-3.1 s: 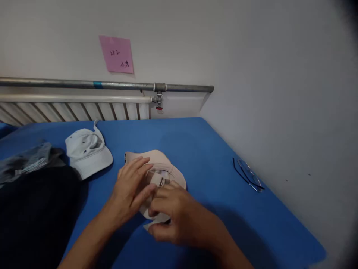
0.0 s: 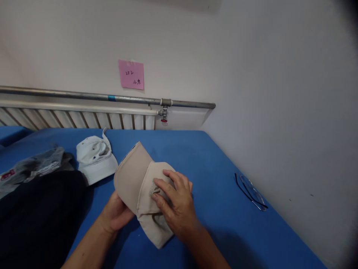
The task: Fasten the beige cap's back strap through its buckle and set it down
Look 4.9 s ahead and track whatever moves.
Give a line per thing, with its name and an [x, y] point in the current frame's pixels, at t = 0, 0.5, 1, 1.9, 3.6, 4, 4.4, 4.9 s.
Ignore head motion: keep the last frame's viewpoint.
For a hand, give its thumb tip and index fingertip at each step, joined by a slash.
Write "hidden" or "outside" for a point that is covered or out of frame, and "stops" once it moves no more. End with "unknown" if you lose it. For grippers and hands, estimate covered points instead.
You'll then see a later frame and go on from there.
beige baseball cap: [149, 191] [149, 194] [152, 189] [152, 189] [131, 177] [151, 186] [161, 182] [162, 176]
left hand: [134, 177]/[146, 177] [132, 178]/[145, 180] [154, 189]/[155, 173] [150, 184]/[151, 170] [149, 214]/[157, 187] [161, 223]/[160, 174] [152, 194]/[159, 183] [136, 193]/[147, 192]
right hand: [158, 192]/[154, 181] [158, 191]/[155, 183] [164, 188]/[160, 178] [163, 190]/[161, 180] [152, 208]/[172, 176] [181, 176]/[176, 171] [177, 172]/[172, 173] [183, 173]/[181, 167]

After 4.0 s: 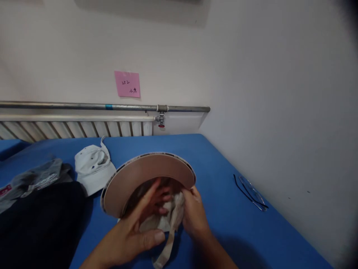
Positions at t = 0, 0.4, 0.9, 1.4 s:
beige baseball cap: [151, 193] [161, 189] [162, 182] [157, 186]
left hand: [162, 230]/[159, 181] [152, 201]/[158, 190] [136, 201]/[147, 199] [142, 227]/[153, 228]
right hand: [180, 181]/[175, 176] [177, 178]/[171, 179] [182, 178]/[180, 172] [179, 193]/[171, 178]

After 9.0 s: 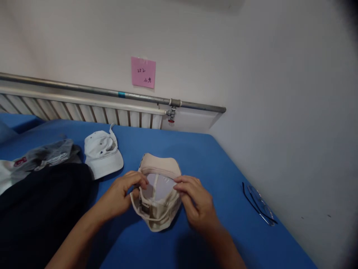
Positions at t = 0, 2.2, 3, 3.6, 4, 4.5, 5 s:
beige baseball cap: [159, 191] [165, 185] [178, 175] [178, 197] [175, 200] [166, 199] [163, 198]
left hand: [140, 188]/[145, 191] [150, 188]/[151, 188] [157, 185]/[157, 180] [164, 197]/[160, 175] [150, 183]/[155, 172] [146, 192]/[145, 198] [149, 228]/[150, 226]
right hand: [181, 193]/[171, 191] [162, 196]/[161, 211] [196, 174]/[187, 172] [188, 203]/[179, 185] [185, 200]/[176, 196] [188, 201]/[180, 195] [186, 189]/[182, 183]

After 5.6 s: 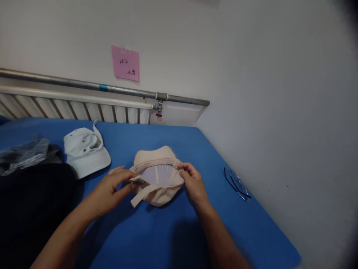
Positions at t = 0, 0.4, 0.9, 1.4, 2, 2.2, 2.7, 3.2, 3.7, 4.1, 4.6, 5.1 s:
beige baseball cap: [158, 176] [154, 172] [144, 183] [140, 185] [145, 182] [145, 182] [150, 182] [148, 181] [148, 182] [148, 182] [149, 184] [150, 185]
left hand: [138, 183]/[141, 185] [138, 180]/[140, 185] [126, 178]/[127, 184] [126, 188]/[131, 189] [133, 184]/[133, 193] [133, 184]/[137, 191] [138, 183]/[135, 179] [132, 176]/[129, 174] [131, 179]/[127, 176] [129, 178]/[126, 174] [135, 178]/[131, 174] [139, 185]/[142, 181]
right hand: [180, 170]/[178, 167] [157, 197]/[147, 190] [150, 205]/[150, 208] [149, 170]/[147, 165] [137, 193]/[135, 180] [130, 196]/[128, 184] [134, 188]/[134, 178] [138, 198]/[140, 196] [146, 184]/[148, 182] [149, 179]/[151, 176] [143, 181]/[141, 182] [142, 181]/[143, 185]

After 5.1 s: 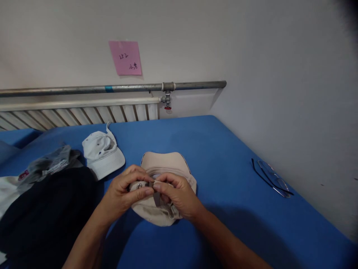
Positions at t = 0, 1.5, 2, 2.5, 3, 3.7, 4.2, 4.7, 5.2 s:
left hand: [152, 188]/[154, 183] [151, 189]/[152, 183] [145, 187]/[148, 183] [140, 189]/[141, 184] [142, 194]/[143, 189] [143, 195]/[145, 191] [143, 201]/[143, 193] [152, 197]/[151, 188] [154, 197]/[153, 188]
right hand: [154, 184]/[156, 188] [157, 179]/[158, 184] [158, 179]/[158, 184] [157, 187]/[160, 188] [156, 194]/[161, 196] [153, 197]/[158, 201] [154, 194]/[158, 198] [162, 187]/[161, 184] [166, 190]/[164, 182]

